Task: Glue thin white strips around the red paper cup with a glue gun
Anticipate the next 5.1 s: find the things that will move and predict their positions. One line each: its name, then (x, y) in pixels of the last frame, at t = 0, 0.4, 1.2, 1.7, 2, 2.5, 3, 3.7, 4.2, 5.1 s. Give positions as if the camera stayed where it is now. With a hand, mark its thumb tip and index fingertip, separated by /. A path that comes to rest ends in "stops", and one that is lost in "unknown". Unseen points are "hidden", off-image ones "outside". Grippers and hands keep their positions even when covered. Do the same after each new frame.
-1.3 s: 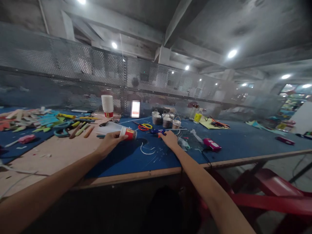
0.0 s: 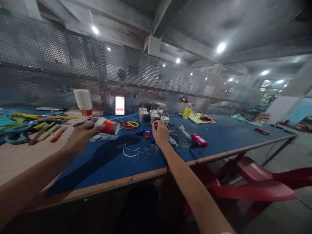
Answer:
red and white paper cup: (108, 127) (114, 124) (108, 126) stops
thin grey-white cord: hidden hidden hidden hidden (93, 115) (102, 130) (100, 145) (106, 139) (113, 132) (114, 133)
left hand: (108, 125)/(106, 127) (117, 124)/(114, 128) (101, 119)/(100, 115) (100, 119)/(98, 115) (99, 117)/(97, 114) (107, 119)/(109, 120) (116, 131)/(114, 132) (111, 127)/(113, 129) (112, 128)/(114, 126) (113, 129)/(116, 127)
right hand: (154, 124)/(154, 123) (155, 125)/(154, 125) (153, 127)/(151, 127) (152, 127)/(151, 127) (152, 126)/(151, 127) (140, 123)/(139, 121) (116, 130)/(117, 130) (106, 144)/(105, 135) (121, 130)/(118, 129) (117, 127)/(120, 130)

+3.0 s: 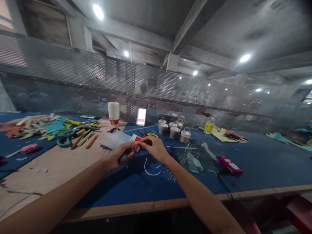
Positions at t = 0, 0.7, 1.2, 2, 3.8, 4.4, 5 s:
thin grey-white cord: (125, 157) (131, 152) (137, 145) (138, 146) (133, 130) (132, 130) (138, 132)
left hand: (140, 144)/(139, 145) (135, 140)/(137, 142) (137, 140)/(139, 138) (137, 142)/(140, 140) (126, 121)/(124, 119) (122, 111)/(120, 113) (133, 128)/(133, 126)
right hand: (140, 143)/(140, 143) (130, 156)/(130, 147) (144, 143)/(141, 141) (142, 141)/(144, 143) (147, 134)/(146, 138) (148, 134)/(146, 141) (148, 134)/(148, 141)

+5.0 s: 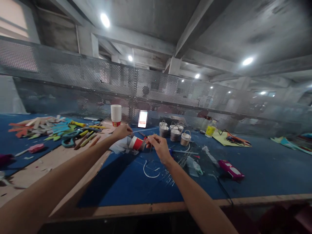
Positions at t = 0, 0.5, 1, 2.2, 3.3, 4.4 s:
thin grey-white cord: (139, 134) (139, 134) (139, 134) (127, 179) (123, 184) (121, 175)
left hand: (134, 130)/(134, 128) (133, 130)/(131, 127) (135, 134)/(136, 135) (111, 137)/(109, 133) (123, 137)/(125, 138) (109, 129)/(110, 132)
right hand: (148, 137)/(148, 143) (147, 138)/(147, 144) (148, 137)/(147, 144) (147, 190)/(159, 198) (124, 158)/(117, 158) unknown

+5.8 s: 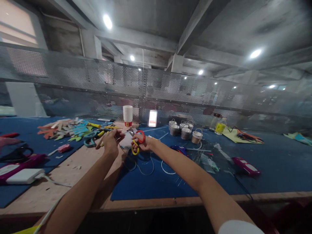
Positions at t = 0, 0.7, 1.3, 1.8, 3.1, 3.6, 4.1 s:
red and yellow scissors: (136, 140) (151, 137) (159, 135) hidden hidden (177, 138) (177, 138)
thin grey-white cord: (139, 168) (138, 168) (139, 168) (140, 167) (150, 178) (148, 167) (158, 187)
left hand: (117, 130)/(118, 132) (119, 131)/(120, 132) (124, 131)/(125, 135) (128, 130)/(127, 134) (145, 126)/(145, 137) (149, 134)/(149, 133) (150, 148)/(154, 139)

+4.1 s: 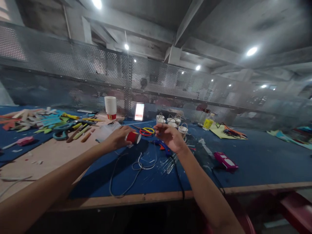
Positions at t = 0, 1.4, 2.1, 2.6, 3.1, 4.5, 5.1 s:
red and white paper cup: (133, 137) (139, 135) (138, 136) (137, 139) (138, 141) (137, 144) (138, 145)
left hand: (131, 142)/(136, 133) (139, 138)/(135, 127) (136, 138)/(136, 135) (138, 141)/(138, 137) (139, 142)/(139, 140) (140, 142)/(140, 143) (140, 144)/(141, 144)
right hand: (162, 131)/(159, 127) (144, 141)/(148, 130) (150, 133)/(149, 130) (152, 133)/(150, 129) (147, 137)/(145, 137) stops

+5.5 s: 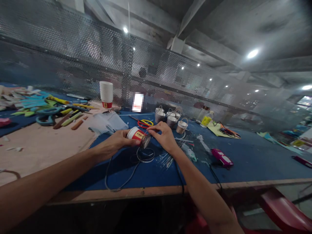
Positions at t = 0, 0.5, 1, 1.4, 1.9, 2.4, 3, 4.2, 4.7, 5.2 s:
red and white paper cup: (138, 137) (138, 138) (138, 138) (129, 130) stops
blue hot glue gun: (154, 137) (154, 137) (154, 137) (154, 137) (165, 138) (175, 115) (157, 130) (154, 135) stops
left hand: (143, 142)/(143, 137) (142, 143)/(143, 138) (140, 141)/(141, 136) (131, 130)/(129, 127) (131, 131)/(129, 128) (133, 132)/(130, 129) (135, 132)/(133, 130) (138, 133)/(136, 130) stops
right hand: (148, 131)/(146, 130) (147, 131)/(146, 131) (151, 129)/(148, 128) (168, 130)/(170, 133) (164, 138)/(173, 144) (172, 123)/(169, 125) (153, 138)/(153, 137) (151, 142)/(155, 142) stops

